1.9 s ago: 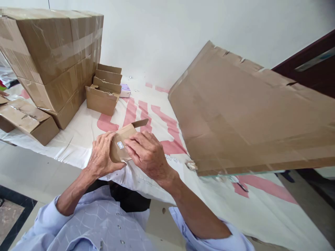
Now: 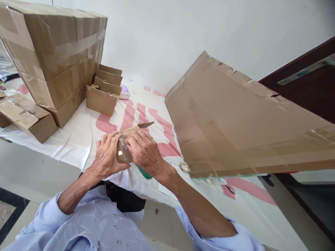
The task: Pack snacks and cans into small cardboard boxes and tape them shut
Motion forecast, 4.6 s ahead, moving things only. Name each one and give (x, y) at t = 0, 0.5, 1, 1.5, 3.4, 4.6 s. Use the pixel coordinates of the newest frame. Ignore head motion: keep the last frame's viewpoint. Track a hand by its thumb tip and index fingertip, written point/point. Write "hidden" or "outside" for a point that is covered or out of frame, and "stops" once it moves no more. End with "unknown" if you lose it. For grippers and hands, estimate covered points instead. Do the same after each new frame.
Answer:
small cardboard box: (127, 142) (129, 141) (129, 134) (128, 133) (103, 142) (115, 158)
small white sticker: (125, 144) (174, 143) (180, 158) (168, 154) hidden hidden
left hand: (125, 163)/(123, 137) (121, 159)/(119, 132) (123, 152)/(112, 123) (120, 151)/(110, 120) (85, 150)/(88, 137) (101, 168)/(100, 138)
right hand: (130, 141)/(127, 146) (176, 142)/(174, 145) (181, 161)/(180, 162) (169, 156)/(167, 158) (166, 155)/(163, 155) (117, 158)/(115, 156)

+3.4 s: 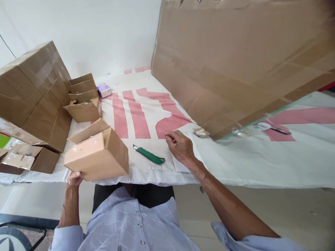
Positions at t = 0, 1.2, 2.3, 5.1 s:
small cardboard box: (97, 154) (115, 164) (111, 161) (118, 157)
light blue snack pack: hidden (108, 165) (86, 127) hidden
left hand: (81, 170)/(84, 155) (104, 180)/(93, 151) (80, 133)/(80, 131) unknown
right hand: (166, 137)/(164, 139) (118, 162)/(116, 160) (97, 119)/(102, 113) (126, 135)/(120, 131)

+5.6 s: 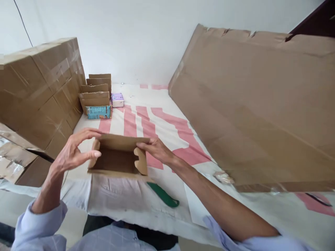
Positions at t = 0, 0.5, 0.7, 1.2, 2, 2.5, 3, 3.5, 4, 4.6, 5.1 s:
small cardboard box: (118, 157) (93, 126) (92, 117) stops
small taped cardboard box: (25, 169) (25, 169) (25, 169) (25, 169) (80, 171) (108, 176) (115, 179) (119, 189) (119, 188) (114, 182) (114, 181)
green utility knife: (163, 195) (163, 195) (163, 195) (163, 195) (163, 195) (160, 183) (138, 181) (115, 190) (110, 185) (165, 179) (155, 205)
left hand: (101, 151)/(102, 138) (103, 138)/(100, 140) (104, 128)/(101, 129) (59, 153)/(51, 149) (68, 183)/(65, 170) (86, 193)/(80, 170) (94, 196)/(87, 171) (100, 214)/(92, 180) (100, 210)/(91, 179) (96, 206)/(89, 172) (95, 208)/(87, 166)
right hand: (134, 144)/(136, 152) (103, 112)/(104, 110) (114, 130)/(115, 125) unknown

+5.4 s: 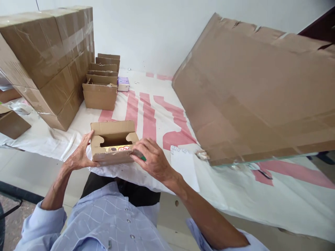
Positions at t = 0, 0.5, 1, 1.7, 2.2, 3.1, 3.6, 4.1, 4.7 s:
small taped cardboard box: (115, 144) (120, 145) (126, 143) (119, 136) (124, 136) (126, 137) stops
small white sticker: hidden hidden (106, 147) (108, 142) (117, 144) hidden hidden hidden hidden
left hand: (101, 165)/(94, 129) (106, 167)/(93, 131) (115, 166)/(103, 131) (115, 159)/(104, 129) (122, 157)/(110, 129) (127, 156)/(114, 129) (126, 156)/(115, 131) stops
right hand: (132, 153)/(130, 153) (144, 157)/(145, 160) (154, 155)/(160, 158) (147, 141)/(142, 140) (122, 139)/(119, 143) (122, 140)/(123, 145) (123, 140)/(123, 144) (126, 141)/(125, 146) (126, 141)/(124, 146)

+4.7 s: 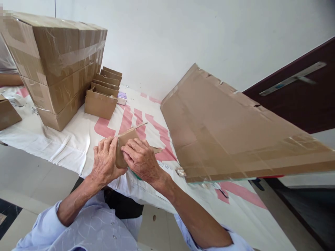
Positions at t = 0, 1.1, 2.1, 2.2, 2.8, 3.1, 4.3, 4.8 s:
small taped cardboard box: (127, 145) (128, 148) (129, 148) (129, 149) (129, 150) (129, 150) (131, 137) (131, 136)
small white sticker: hidden hidden (127, 152) (127, 152) (127, 153) (127, 154) (170, 161) (165, 159)
left hand: (122, 164)/(118, 138) (123, 165)/(121, 138) (124, 164)/(121, 139) (123, 164)/(121, 139) (121, 167)/(120, 140) (122, 167)/(121, 140) (123, 156)/(121, 125) (122, 154)/(123, 123)
right hand: (125, 149)/(122, 153) (128, 147)/(120, 150) (129, 147)/(124, 151) (129, 148)/(123, 150) (127, 150)/(127, 157) (128, 151)/(127, 157) (171, 164)/(170, 165) (170, 162)/(167, 163)

